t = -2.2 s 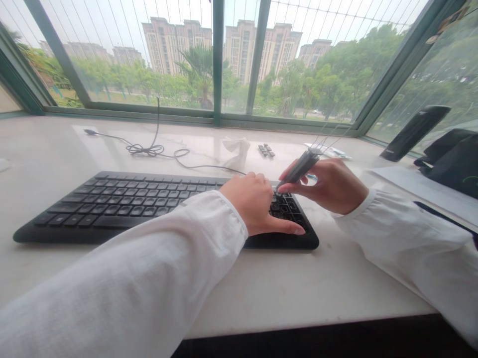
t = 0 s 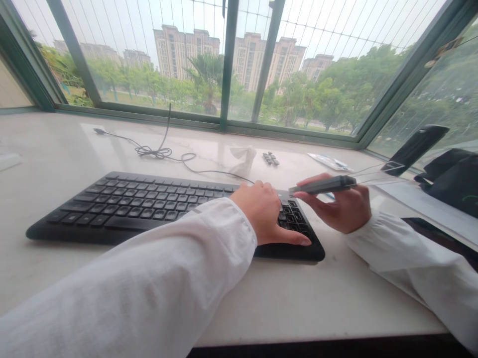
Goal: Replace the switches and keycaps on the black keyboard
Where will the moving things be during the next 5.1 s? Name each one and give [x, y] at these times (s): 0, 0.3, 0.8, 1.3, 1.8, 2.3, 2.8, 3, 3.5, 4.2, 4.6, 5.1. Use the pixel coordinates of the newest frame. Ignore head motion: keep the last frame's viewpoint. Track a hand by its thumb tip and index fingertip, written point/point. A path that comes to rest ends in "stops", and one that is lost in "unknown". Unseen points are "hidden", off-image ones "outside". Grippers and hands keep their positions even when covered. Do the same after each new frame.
gray keycap and switch puller: [327, 185] [317, 185] [301, 172] [308, 202] [319, 176] [304, 177] [307, 185] [327, 177] [300, 183] stops
black keycap: hidden hidden hidden hidden hidden hidden hidden [279, 190] [279, 190] [289, 179] [297, 185] [297, 185]
left hand: [317, 246]/[271, 207] [314, 244]/[272, 207] [313, 244]/[271, 207] [314, 245]/[274, 205] [313, 244]/[272, 203] [311, 242]/[275, 203] [308, 242]/[272, 202] [309, 243]/[270, 202] [276, 187]/[273, 185] [288, 186]/[289, 180] [294, 186]/[298, 181] [294, 188]/[293, 181]
right hand: [295, 191]/[300, 186] [289, 199]/[294, 193] [281, 193]/[288, 190] [288, 208]/[288, 202] [293, 189]/[297, 187] [284, 195]/[288, 189] [291, 194]/[292, 188] [296, 183]/[300, 184] [298, 187]/[303, 186] [304, 172]/[296, 183] [305, 187]/[287, 188] [303, 194]/[284, 184]

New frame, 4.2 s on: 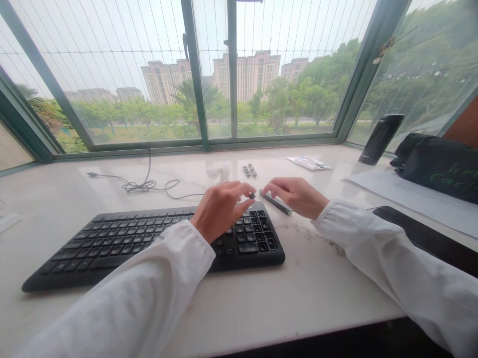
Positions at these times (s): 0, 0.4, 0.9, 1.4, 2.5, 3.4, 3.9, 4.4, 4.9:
black keycap: [252, 195] [255, 201] [257, 200] [255, 207] [251, 210] [254, 214] stops
left hand: [252, 201]/[254, 196] [254, 202]/[258, 196] [255, 204]/[255, 197] [249, 202]/[248, 206] [246, 200]/[245, 205] [254, 213]/[249, 210] stops
right hand: [266, 186]/[265, 195] [258, 203]/[252, 204] [260, 208]/[250, 199] [255, 207]/[252, 206] [250, 210]/[256, 214] stops

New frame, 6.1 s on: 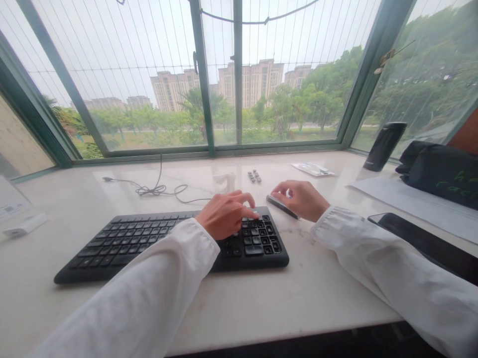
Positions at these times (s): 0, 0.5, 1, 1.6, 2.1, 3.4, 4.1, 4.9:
black keycap: hidden hidden hidden hidden [258, 199] [272, 197] [266, 215] [259, 219]
left hand: [237, 214]/[258, 219] [233, 198]/[244, 202] [222, 200]/[223, 202] [226, 202]/[226, 206] [232, 201]/[235, 206] [237, 207]/[244, 209] [242, 210]/[248, 215] [248, 214]/[255, 220]
right hand: [275, 194]/[274, 197] [278, 187]/[277, 190] [258, 167]/[259, 169] [249, 170]/[248, 170] [260, 200]/[257, 200] [275, 201]/[274, 197] [267, 214]/[265, 215] [261, 221]/[262, 225]

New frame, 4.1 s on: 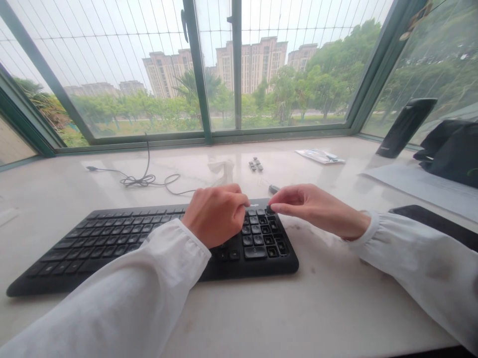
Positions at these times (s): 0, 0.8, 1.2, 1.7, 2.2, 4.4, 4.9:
black keycap: [269, 209] [261, 213] [261, 213] [261, 212] [263, 218] stops
left hand: [240, 204]/[248, 208] [248, 208]/[256, 215] [248, 208]/[255, 215] [246, 206]/[254, 211] [244, 220]/[262, 227] [250, 224]/[249, 231] unknown
right hand: [272, 208]/[268, 209] [264, 216]/[264, 220] [263, 215]/[264, 219] [260, 216]/[263, 217] [263, 216]/[264, 218] [265, 217]/[268, 223] [264, 217]/[267, 222]

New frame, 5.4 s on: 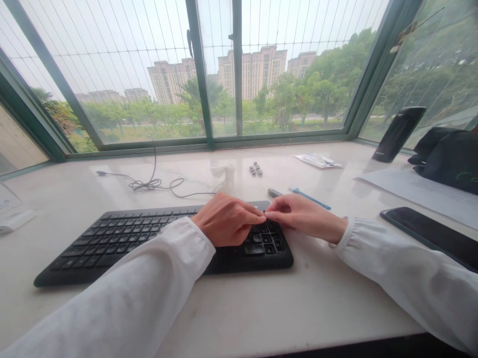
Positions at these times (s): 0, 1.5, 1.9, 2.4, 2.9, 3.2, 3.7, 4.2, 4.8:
black keycap: hidden hidden hidden hidden hidden hidden [242, 156] [264, 195] [266, 213]
right hand: [264, 217]/[268, 221] [284, 203]/[273, 209] [287, 195]/[278, 202] [269, 177]/[269, 178] [252, 162]/[255, 161] [249, 166]/[254, 164] [240, 158]/[244, 158] [262, 190]/[267, 197] [264, 214]/[271, 222]

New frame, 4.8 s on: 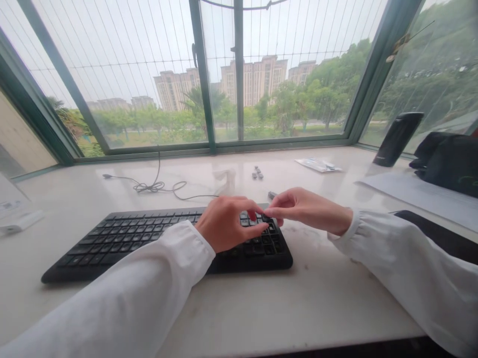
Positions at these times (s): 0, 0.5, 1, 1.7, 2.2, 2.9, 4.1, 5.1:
black keycap: [265, 214] [264, 224] [264, 225] stops
left hand: [264, 224]/[263, 217] [264, 227]/[260, 227] [262, 226]/[262, 226] [257, 234]/[258, 237] [257, 234]/[261, 236] [257, 232]/[257, 235] [257, 233]/[259, 235] [258, 235]/[261, 234]
right hand: [263, 214]/[271, 223] [266, 227]/[265, 227] [266, 228]/[267, 227] [268, 232]/[264, 230] stops

